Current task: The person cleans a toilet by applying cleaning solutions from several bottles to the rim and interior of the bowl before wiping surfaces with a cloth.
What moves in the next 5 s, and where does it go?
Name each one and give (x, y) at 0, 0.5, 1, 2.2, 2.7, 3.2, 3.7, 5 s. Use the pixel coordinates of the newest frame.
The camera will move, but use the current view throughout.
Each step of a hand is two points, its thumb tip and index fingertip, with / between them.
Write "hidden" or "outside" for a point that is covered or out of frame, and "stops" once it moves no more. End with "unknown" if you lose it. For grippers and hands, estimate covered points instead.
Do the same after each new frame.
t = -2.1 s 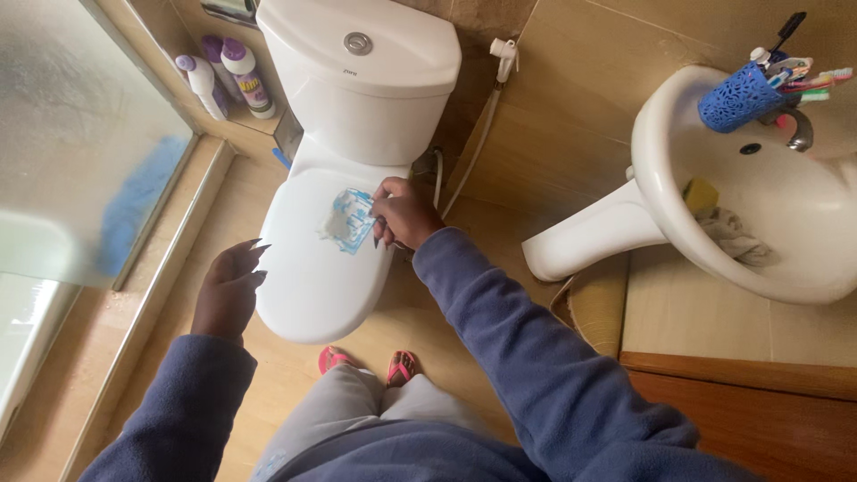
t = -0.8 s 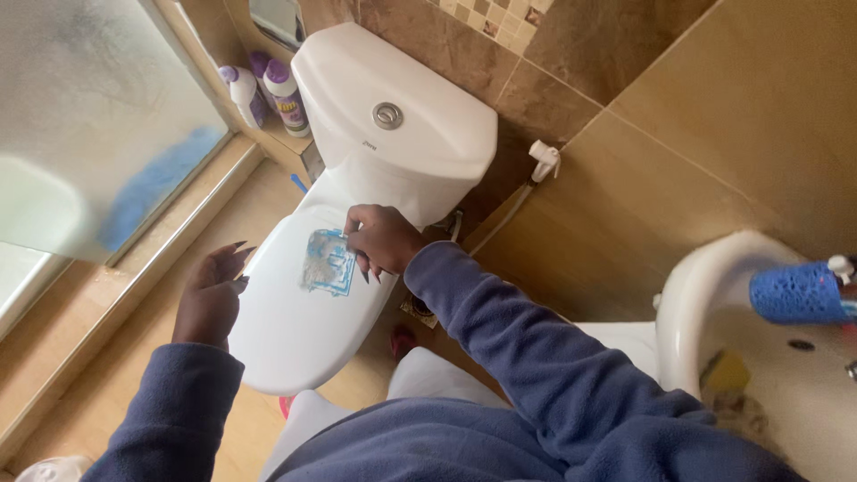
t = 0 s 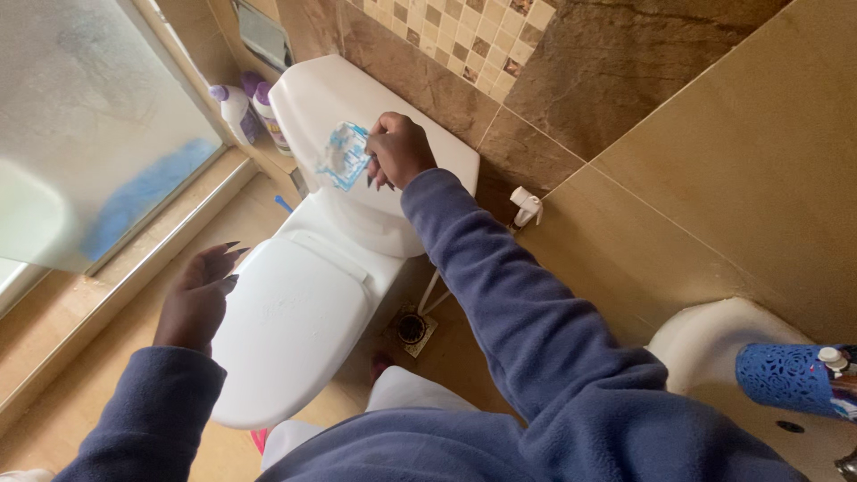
small blue and white cleaning powder packet: (345, 155) (381, 165) (385, 67) (387, 81) (436, 101) (438, 51) (451, 88) (249, 252)
left hand: (233, 282)/(229, 247) (260, 259)/(258, 227) (289, 192)/(286, 159) (310, 181)/(307, 148) (332, 173)/(327, 139) (335, 180)/(332, 148) (328, 192)/(328, 161) (235, 316)/(210, 277)
right hand: (372, 143)/(371, 148) (412, 154)/(413, 158) (412, 54)/(411, 57) (420, 62)/(418, 73) (471, 93)/(466, 95) (469, 48)/(466, 51) (483, 85)/(481, 87) (271, 246)/(270, 235)

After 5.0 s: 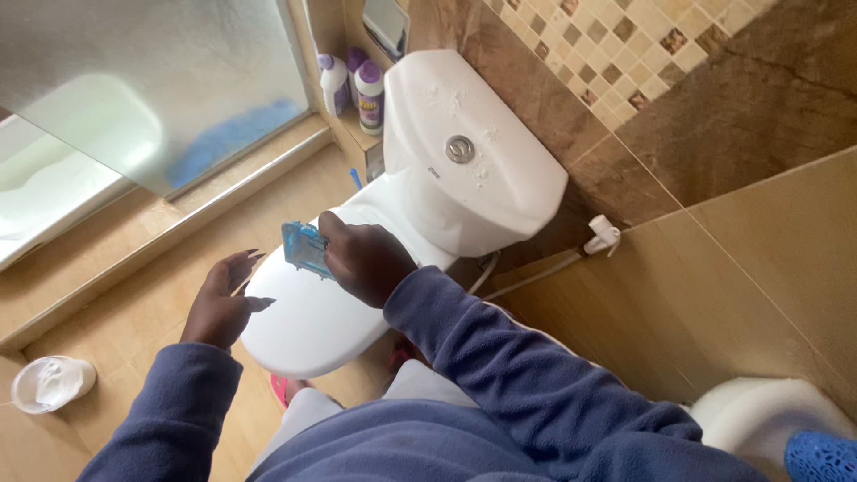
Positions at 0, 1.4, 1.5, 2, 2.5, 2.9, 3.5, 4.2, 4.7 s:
small blue and white cleaning powder packet: (307, 249) (360, 164) (374, 152) (441, 153) (446, 131) (453, 146) (440, 162) (403, 169) (391, 177)
left hand: (266, 304)/(249, 257) (268, 288)/(254, 245) (270, 290)/(257, 246) (304, 284)/(295, 239) (356, 239)/(350, 200) (371, 215)/(368, 188) (370, 208)/(371, 192) (322, 140)/(373, 175) (320, 186)/(345, 191)
right hand: (330, 247)/(332, 236) (381, 177)/(385, 166) (391, 168)/(399, 156) (448, 178)/(455, 171) (449, 174)/(454, 164) (457, 179)/(461, 170) (451, 183)/(453, 177) (420, 195)/(423, 189) (412, 189)/(415, 189)

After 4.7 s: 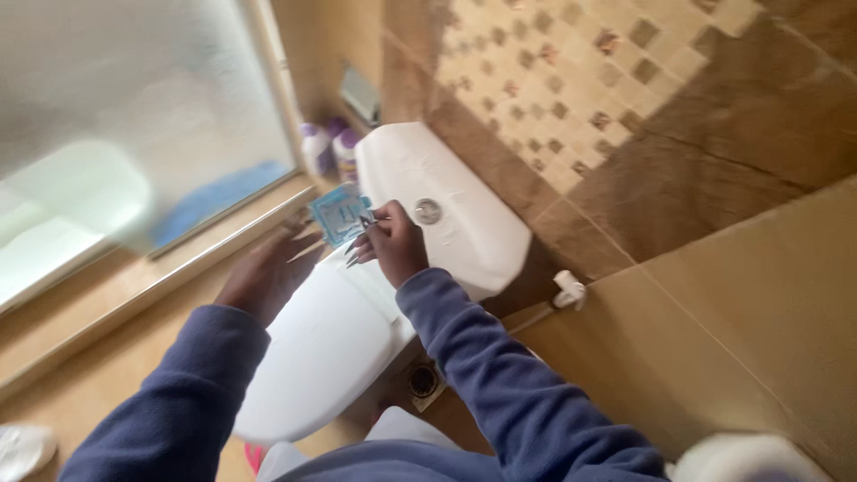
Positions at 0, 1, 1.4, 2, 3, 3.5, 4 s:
small blue and white cleaning powder packet: (340, 214) outside outside outside outside (9, 329) outside
left hand: (279, 225)/(308, 229) outside/(9, 354) outside outside outside outside outside
right hand: (367, 224)/(370, 224) (65, 320)/(72, 325) outside outside outside/(12, 359) (28, 332)/(33, 341) outside

